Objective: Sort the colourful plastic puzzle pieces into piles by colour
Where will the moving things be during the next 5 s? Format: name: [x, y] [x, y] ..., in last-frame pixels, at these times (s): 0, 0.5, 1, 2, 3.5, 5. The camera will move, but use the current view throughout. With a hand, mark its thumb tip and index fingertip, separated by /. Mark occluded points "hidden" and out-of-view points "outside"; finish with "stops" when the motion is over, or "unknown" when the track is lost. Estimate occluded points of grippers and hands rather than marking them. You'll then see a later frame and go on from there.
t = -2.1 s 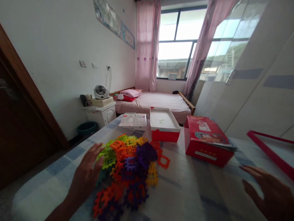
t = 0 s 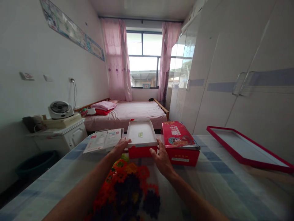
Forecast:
pile of colourful puzzle pieces: [128, 189] [128, 189] [111, 218] [119, 187] [146, 214] [158, 212]
flat white box: [104, 141] [104, 141] [104, 141] [109, 139] [115, 141] [115, 141]
left hand: [132, 141]/[131, 141] [121, 146]/[121, 143] outside [106, 140]/[102, 135] [141, 187]/[142, 173] [119, 163]/[117, 156]
right hand: [152, 149]/[157, 138] [159, 169]/[164, 153] [107, 170]/[113, 159] [151, 182]/[148, 171] [200, 188]/[193, 174] [223, 194]/[216, 178]

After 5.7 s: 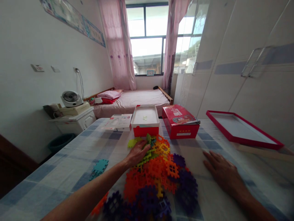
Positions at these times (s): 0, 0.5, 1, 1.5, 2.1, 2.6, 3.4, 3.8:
pile of colourful puzzle pieces: [156, 175] [156, 182] [161, 185] [166, 185] [158, 167] [162, 164] [164, 172] [163, 168]
left hand: [150, 144]/[150, 141] [101, 175]/[101, 159] [138, 181]/[135, 163] outside [187, 199]/[190, 180] outside/[172, 193] [148, 146]/[149, 139] [125, 149]/[125, 144]

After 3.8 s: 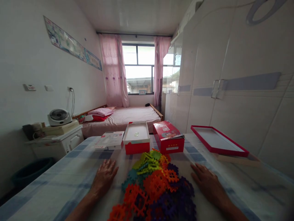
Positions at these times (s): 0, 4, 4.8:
left hand: [115, 168]/[116, 161] [128, 202]/[131, 167] outside/[149, 178]
right hand: [194, 174]/[191, 165] [209, 164]/[204, 154] [160, 166]/[160, 157]

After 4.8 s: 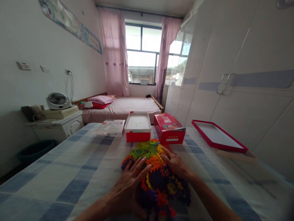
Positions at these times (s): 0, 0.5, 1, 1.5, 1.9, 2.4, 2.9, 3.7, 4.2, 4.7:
pile of colourful puzzle pieces: [154, 172] [150, 166] [153, 172] [151, 171] [154, 172] [154, 172] [154, 172] [155, 162] [155, 172] [155, 172]
left hand: [144, 216]/[150, 166] [156, 171]/[153, 158] [140, 189]/[144, 156] [146, 186]/[149, 163] [124, 154]/[124, 147] [106, 157]/[102, 149] [118, 153]/[120, 149] [144, 161]/[144, 152] stops
right hand: [160, 156]/[160, 148] [157, 152]/[156, 151] [181, 200]/[172, 162] [164, 191]/[163, 161] [190, 160]/[190, 152] unknown

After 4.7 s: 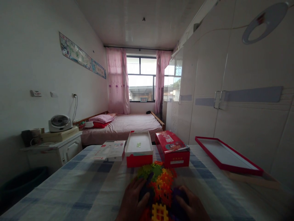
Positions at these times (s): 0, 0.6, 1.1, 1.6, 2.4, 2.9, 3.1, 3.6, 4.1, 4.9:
solid purple puzzle piece: hidden [176, 199] [178, 195] [187, 191] [214, 186] [214, 186] [214, 186] [214, 186] [214, 186] hidden
purple puzzle piece: hidden hidden hidden [179, 203] [179, 203] [179, 202] [182, 200] [206, 181] [210, 181] hidden
solid purple puzzle piece: hidden hidden hidden outside outside outside outside outside [198, 220] [209, 182]
right hand: [177, 196]/[176, 196] [177, 196]/[176, 195] [179, 193]/[177, 194] [188, 187]/[186, 190] [220, 179]/[218, 172] [178, 214]/[176, 194] [183, 203]/[183, 195] [205, 177]/[205, 174] outside/[196, 216] outside

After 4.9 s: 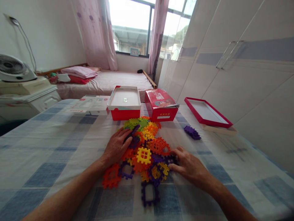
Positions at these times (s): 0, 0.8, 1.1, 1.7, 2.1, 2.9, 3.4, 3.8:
purple puzzle piece: [171, 161] [192, 132] hidden hidden hidden hidden hidden hidden
purple puzzle piece: [157, 159] [157, 159] [158, 162] [190, 133] hidden hidden hidden hidden
purple window puzzle piece: [156, 173] [156, 173] [156, 173] [156, 173] [157, 173] [185, 133] hidden hidden
purple arch puzzle piece: hidden hidden hidden hidden hidden hidden [153, 174] [193, 135]
right hand: [170, 163]/[170, 157] [176, 147]/[173, 144] [158, 164]/[155, 159] [167, 165]/[161, 158] [161, 180]/[157, 172] [156, 195]/[149, 180] [160, 170]/[152, 171] [154, 145]/[152, 141]

